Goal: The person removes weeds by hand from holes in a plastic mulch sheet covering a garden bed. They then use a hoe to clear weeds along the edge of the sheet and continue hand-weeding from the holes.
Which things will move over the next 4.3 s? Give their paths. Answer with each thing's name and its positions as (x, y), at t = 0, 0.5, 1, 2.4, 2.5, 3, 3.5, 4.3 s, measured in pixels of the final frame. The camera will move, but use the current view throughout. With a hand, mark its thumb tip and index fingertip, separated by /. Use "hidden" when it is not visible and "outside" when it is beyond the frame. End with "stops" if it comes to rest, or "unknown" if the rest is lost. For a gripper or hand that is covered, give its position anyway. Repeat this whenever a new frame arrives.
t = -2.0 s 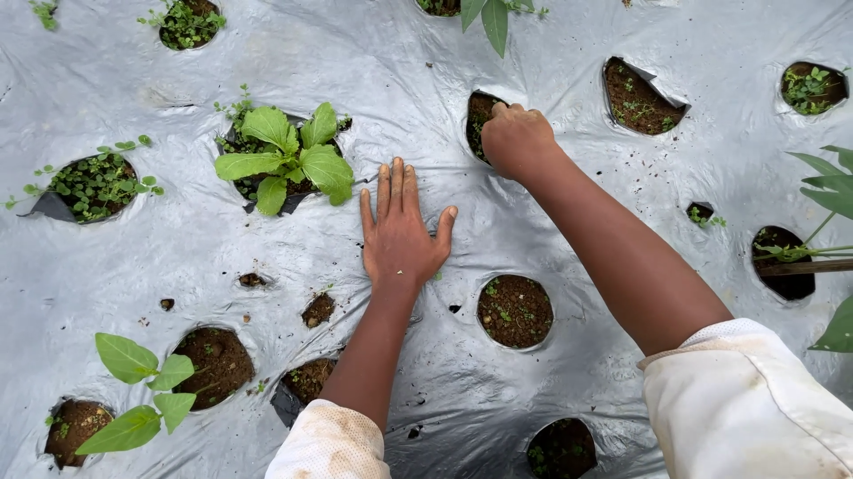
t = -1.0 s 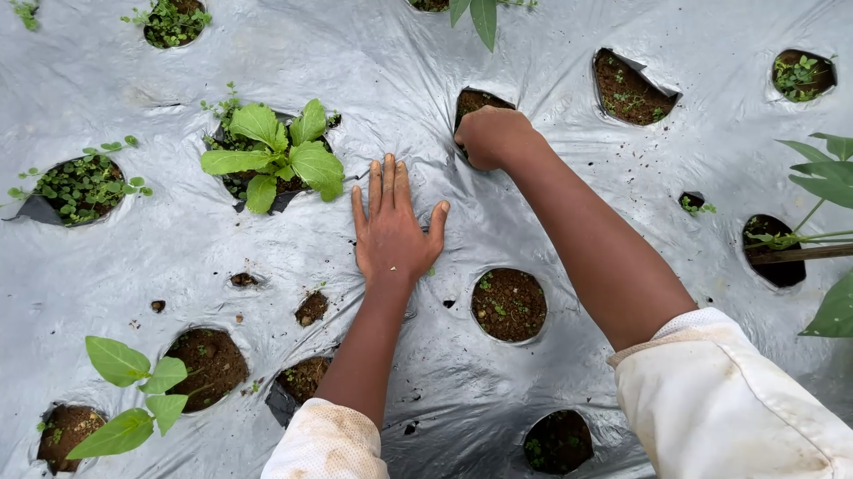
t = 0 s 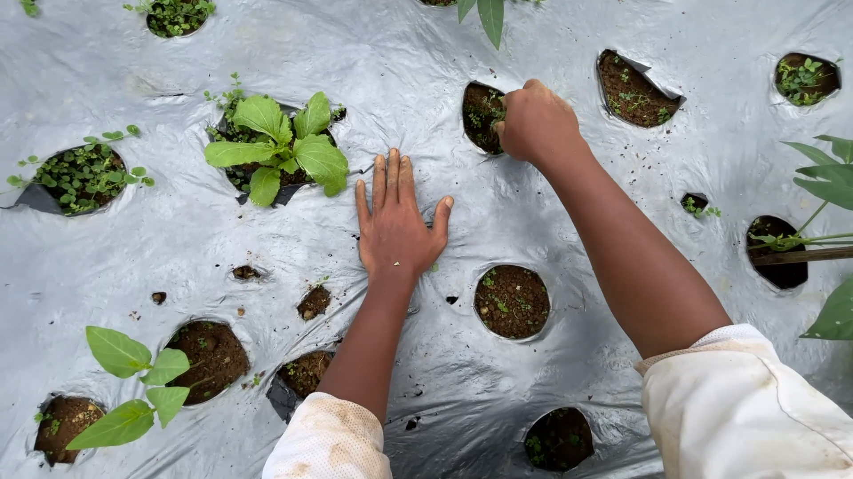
small bunch of green weeds: (496, 122) (502, 110) hidden hidden hidden hidden hidden (455, 358)
left hand: (447, 199)/(403, 157) (448, 199)/(404, 156) (448, 198)/(405, 155) (426, 313)/(431, 280) (428, 322)/(431, 286) (381, 424)/(381, 371) outside/(234, 467) outside
right hand: (506, 128)/(511, 113) (515, 113)/(518, 121) (505, 124)/(499, 135) (483, 276)/(486, 278) (487, 275)/(488, 278) (490, 279)/(492, 279) (493, 286)/(498, 291) (492, 349)/(485, 335)

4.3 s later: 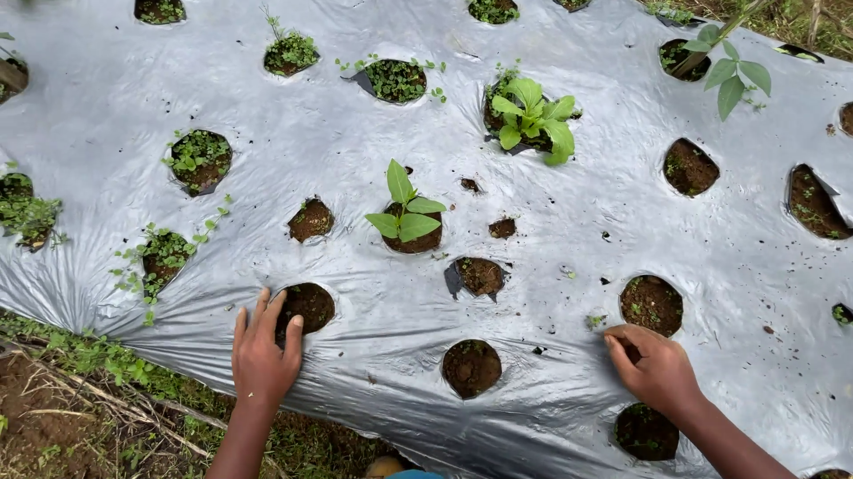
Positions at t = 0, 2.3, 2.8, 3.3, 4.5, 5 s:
right hand: (609, 343)/(603, 332) outside outside outside outside outside

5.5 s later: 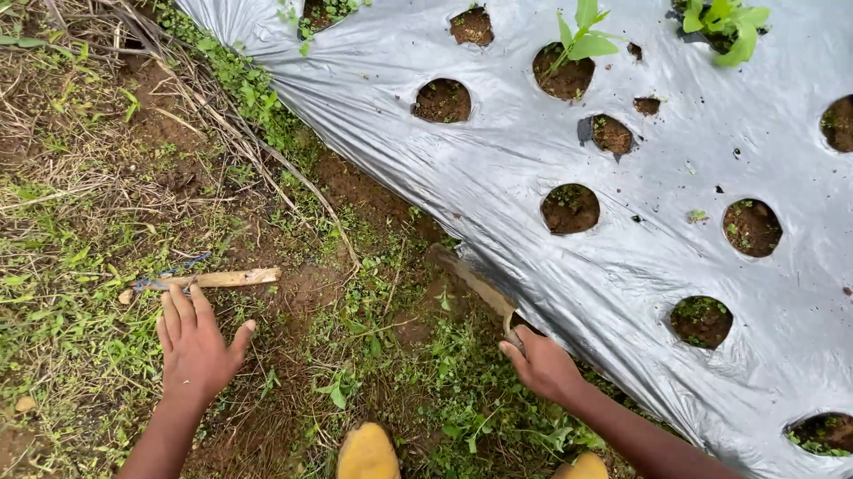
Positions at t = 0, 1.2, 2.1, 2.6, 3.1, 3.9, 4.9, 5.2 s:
hand hoe with flat metal blade: (498, 302) (435, 237) (361, 197) (342, 172) (337, 162) (321, 144) (333, 153) (336, 166)
left hand: (249, 322)/(189, 288) (131, 239)/(85, 221) unknown
right hand: (500, 347)/(510, 357) (454, 270)/(469, 276) (366, 231)/(381, 238) (343, 199)/(351, 212) (339, 184)/(347, 203) (322, 173)/(329, 198) (340, 176)/(347, 203) (343, 199)/(350, 226)

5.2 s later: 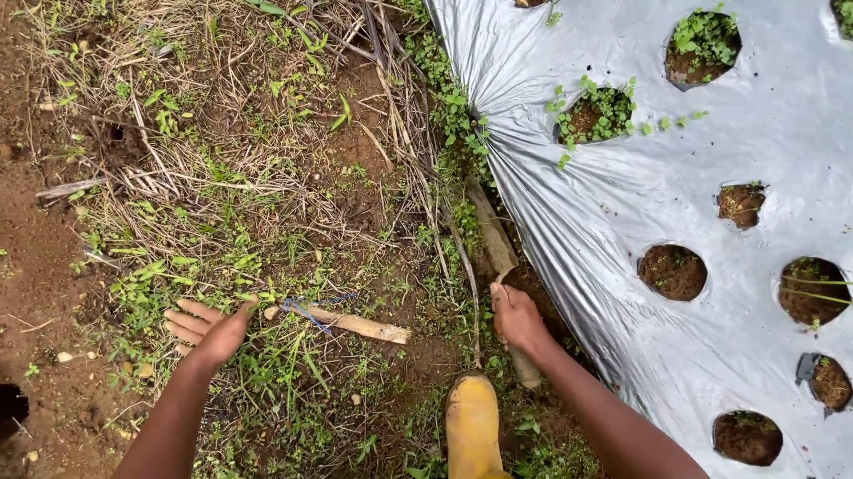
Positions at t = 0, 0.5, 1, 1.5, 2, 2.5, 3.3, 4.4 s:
hand hoe with flat metal blade: (501, 255) (504, 271) (478, 280) (481, 243) (484, 228) (497, 258) (505, 219) (475, 189)
right hand: (496, 294)/(489, 321) (501, 302)/(495, 326) (486, 318)/(498, 331) (477, 272)/(473, 298) (484, 260)/(476, 287) (501, 291)/(491, 315) (500, 253)/(488, 278) (469, 222)/(465, 247)

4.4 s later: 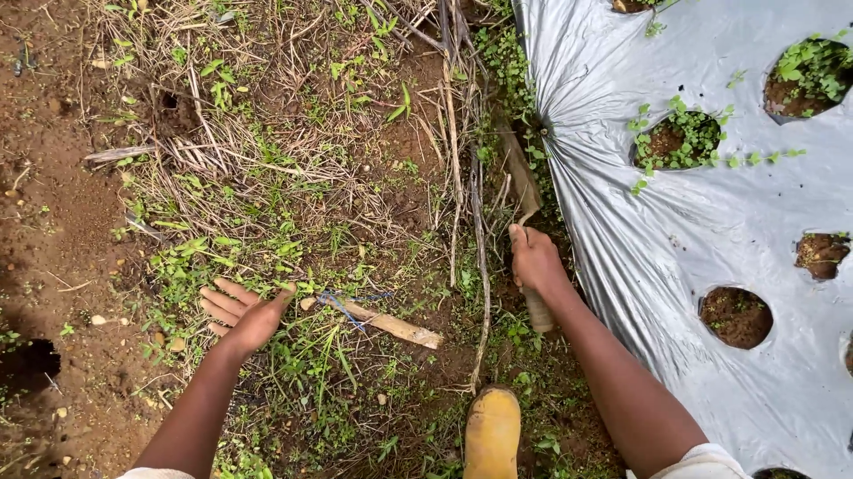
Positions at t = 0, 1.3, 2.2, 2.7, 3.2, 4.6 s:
hand hoe with flat metal blade: (528, 197) (490, 327) (537, 317) (570, 327) (567, 296) (524, 253)
left hand: (287, 285)/(223, 284) (482, 412)/(501, 354) (369, 304)/(332, 257) (291, 288)/(235, 276) (301, 291)/(246, 275) (308, 287)/(251, 271)
right hand: (517, 230)/(509, 256) (509, 371)/(496, 406) (535, 364)/(533, 373) (562, 356)/(549, 380) (548, 329)/(547, 328) (520, 282)/(506, 303)

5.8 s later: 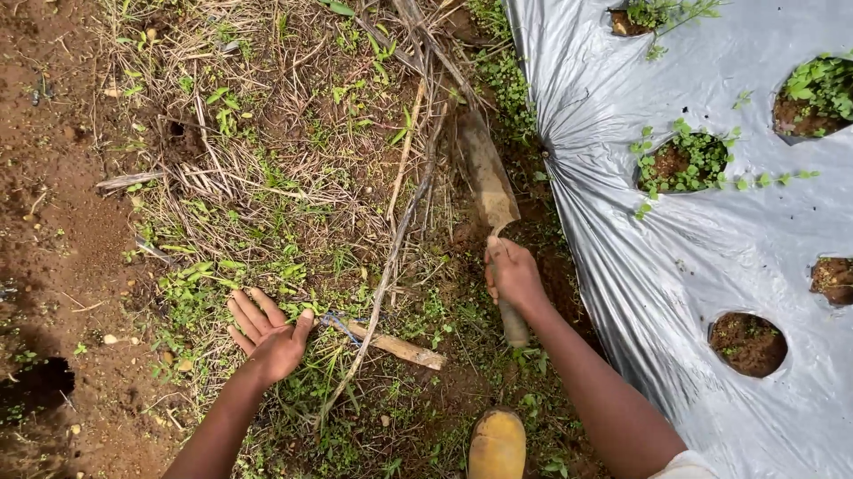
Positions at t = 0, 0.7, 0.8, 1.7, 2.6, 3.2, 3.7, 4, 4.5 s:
hand hoe with flat metal blade: (497, 206) (461, 230) (475, 220) (531, 189) (507, 236) (527, 351) (568, 379) (600, 401) (676, 453)
left hand: (310, 304)/(255, 288) (313, 313)/(254, 291) (311, 311)/(254, 291) (286, 294)/(256, 287) (477, 118)/(468, 74) (492, 152)/(473, 139) (452, 172)/(439, 170) (447, 169)/(427, 160) (555, 149)/(537, 125)
right hand: (499, 247)/(487, 266) (468, 277)/(460, 289) (474, 268)/(467, 281) (509, 233)/(499, 247) (504, 276)/(516, 300) (548, 410)/(540, 403) unknown

